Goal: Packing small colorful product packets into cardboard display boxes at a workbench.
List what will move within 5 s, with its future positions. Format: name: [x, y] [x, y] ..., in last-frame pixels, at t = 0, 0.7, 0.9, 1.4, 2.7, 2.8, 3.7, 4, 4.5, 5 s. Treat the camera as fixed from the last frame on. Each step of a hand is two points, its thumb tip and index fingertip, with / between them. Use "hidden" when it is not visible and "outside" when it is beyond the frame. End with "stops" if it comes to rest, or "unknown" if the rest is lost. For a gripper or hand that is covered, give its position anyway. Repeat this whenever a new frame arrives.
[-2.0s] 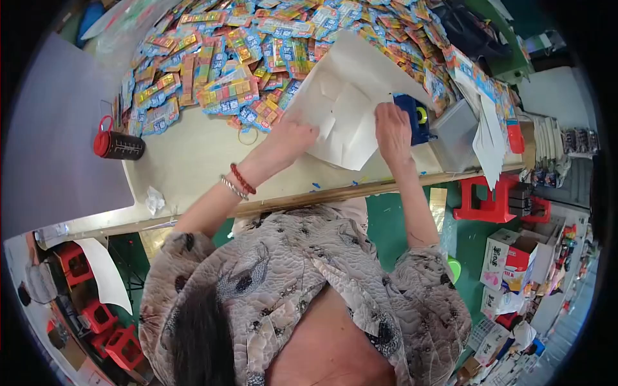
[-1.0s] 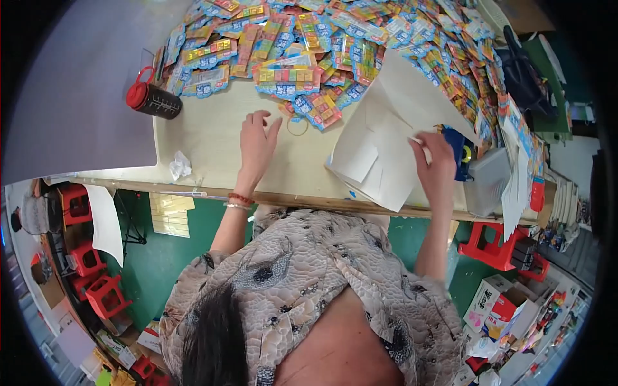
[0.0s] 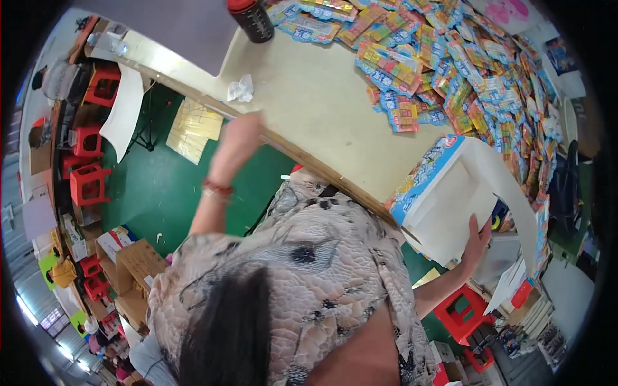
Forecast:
white cardboard display box with printed lid: [452, 201] [430, 212] [421, 201] [390, 137] [370, 101] [368, 98] [361, 84] stops
left hand: [261, 129]/[261, 126] [422, 117]/[433, 70] [437, 114]/[447, 66] [334, 10]/[336, 5] [363, 160]/[365, 154] [359, 154]/[360, 148] [432, 193]/[453, 184] [486, 119]/[490, 92] [484, 58]/[459, 30] [488, 114]/[480, 86]
right hand: [474, 216]/[483, 208] [457, 230]/[468, 225] [445, 217]/[457, 208] [426, 156]/[442, 133] [414, 39]/[398, 43] [412, 41]/[405, 48] [500, 240]/[503, 235] [508, 148]/[514, 150] [504, 97]/[517, 111] [487, 131]/[492, 114]

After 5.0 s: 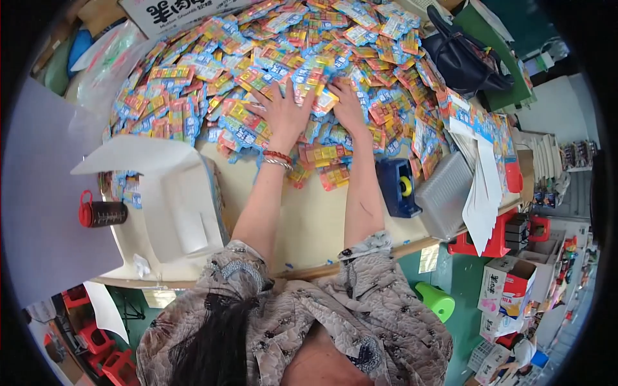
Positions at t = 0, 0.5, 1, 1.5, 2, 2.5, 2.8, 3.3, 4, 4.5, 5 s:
stack of colorful candy packets: hidden hidden [287, 219] [263, 179] [276, 200] [278, 213] [294, 234] [287, 241] [285, 248] [288, 236] [285, 240]
left hand: [313, 95]/[286, 78] [281, 157]/[268, 132] [284, 234]/[262, 207] [278, 193]/[240, 178] [277, 210]/[263, 191] [280, 234]/[263, 210] [281, 247]/[280, 229] [275, 254]/[268, 235] [272, 252]/[241, 217] [281, 259]/[261, 218] [279, 258]/[260, 223]
right hand: [334, 103]/[326, 84] [362, 146]/[360, 123] [307, 134]/[323, 91] [348, 162]/[374, 147] [325, 207]/[328, 196] [307, 218]/[310, 212] [356, 143]/[321, 123] [326, 175]/[304, 165] [306, 228]/[287, 221] [331, 241]/[347, 198] [322, 234]/[326, 206]

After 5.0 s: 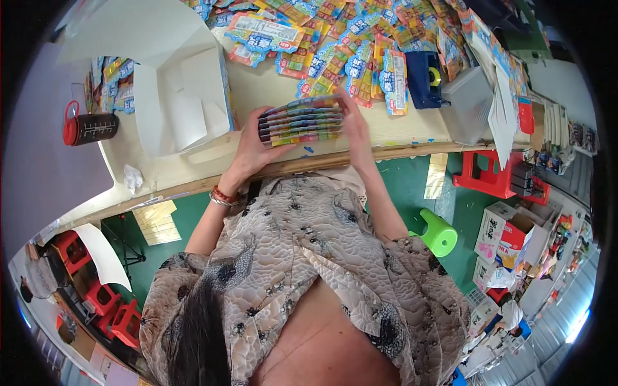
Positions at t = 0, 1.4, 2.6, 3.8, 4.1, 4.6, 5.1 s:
stack of colorful candy packets: [301, 124] [304, 139] [302, 131] [308, 126] [306, 116] stops
left hand: [293, 147]/[271, 108] [291, 156]/[281, 110] [290, 157]/[273, 97] [299, 154]/[269, 89] [301, 149]/[263, 84] [297, 145]/[267, 78] [294, 149]/[274, 92]
right hand: [347, 113]/[348, 88] [369, 102]/[370, 99] [332, 88]/[323, 77] [359, 105]/[338, 84] [348, 79]/[328, 85] [360, 99]/[341, 84] [337, 50]/[340, 30]

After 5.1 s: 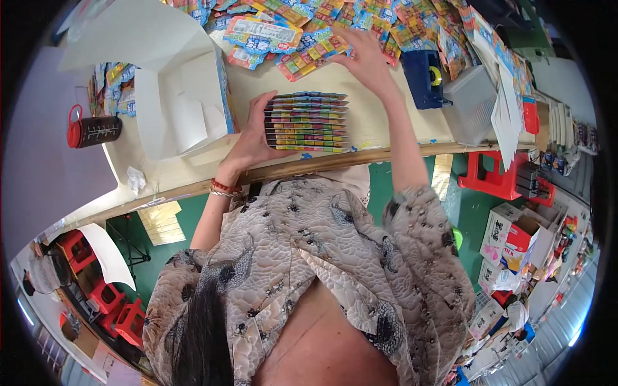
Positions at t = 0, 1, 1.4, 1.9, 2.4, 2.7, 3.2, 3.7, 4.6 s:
colorful candy packet: [311, 54] [311, 80] [310, 82] [309, 83] [310, 84] [310, 83] stops
left hand: [295, 151]/[275, 94] [299, 146]/[262, 79] [298, 146]/[262, 80] [301, 147]/[268, 80] unknown
right hand: [337, 51]/[339, 31] [382, 102]/[352, 67] [360, 97]/[349, 73] [352, 110]/[345, 78] [349, 112]/[343, 79] [347, 107]/[343, 84] [346, 104]/[341, 84] [345, 102]/[342, 82] [348, 102]/[348, 84]

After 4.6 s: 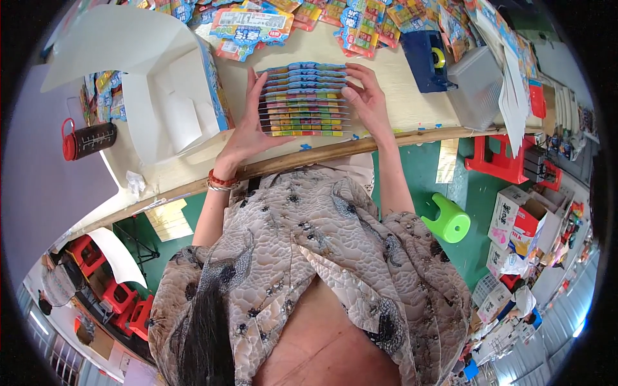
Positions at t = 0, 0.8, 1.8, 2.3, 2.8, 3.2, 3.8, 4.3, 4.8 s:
right hand: [345, 88]/[343, 69] [349, 104]/[342, 69] [343, 93]/[344, 68] [342, 91]/[342, 68] [343, 87]/[345, 70] [344, 87]/[344, 70] [340, 130]/[323, 71] [436, 75]/[443, 64] [469, 109]/[473, 102]

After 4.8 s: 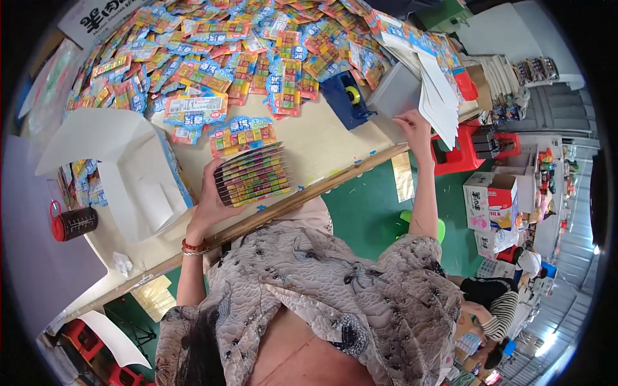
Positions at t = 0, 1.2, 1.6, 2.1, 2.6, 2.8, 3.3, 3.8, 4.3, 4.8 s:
clear ribbed plastic tray: hidden hidden hidden [381, 83] [382, 81] [382, 81] [294, 32] [143, 180] [152, 185] [152, 185]
stack of clear plastic trays: [396, 95] [381, 87] [384, 82] [381, 86] stops
left hand: [246, 206]/[223, 160] [248, 203]/[223, 160] [244, 198]/[221, 157] [245, 200]/[222, 157] [249, 200]/[226, 158] [249, 200]/[227, 156] [248, 199]/[226, 154] [257, 198]/[234, 151] [257, 199]/[237, 152] [256, 202]/[234, 159]
right hand: [397, 124]/[399, 117] [370, 122]/[364, 109] [377, 111]/[377, 104] [373, 104]/[374, 103] [372, 104]/[375, 102] [386, 100]/[386, 90] [382, 12]/[370, 5] [145, 124]/[134, 128] [215, 167]/[174, 129] [297, 183]/[259, 141]

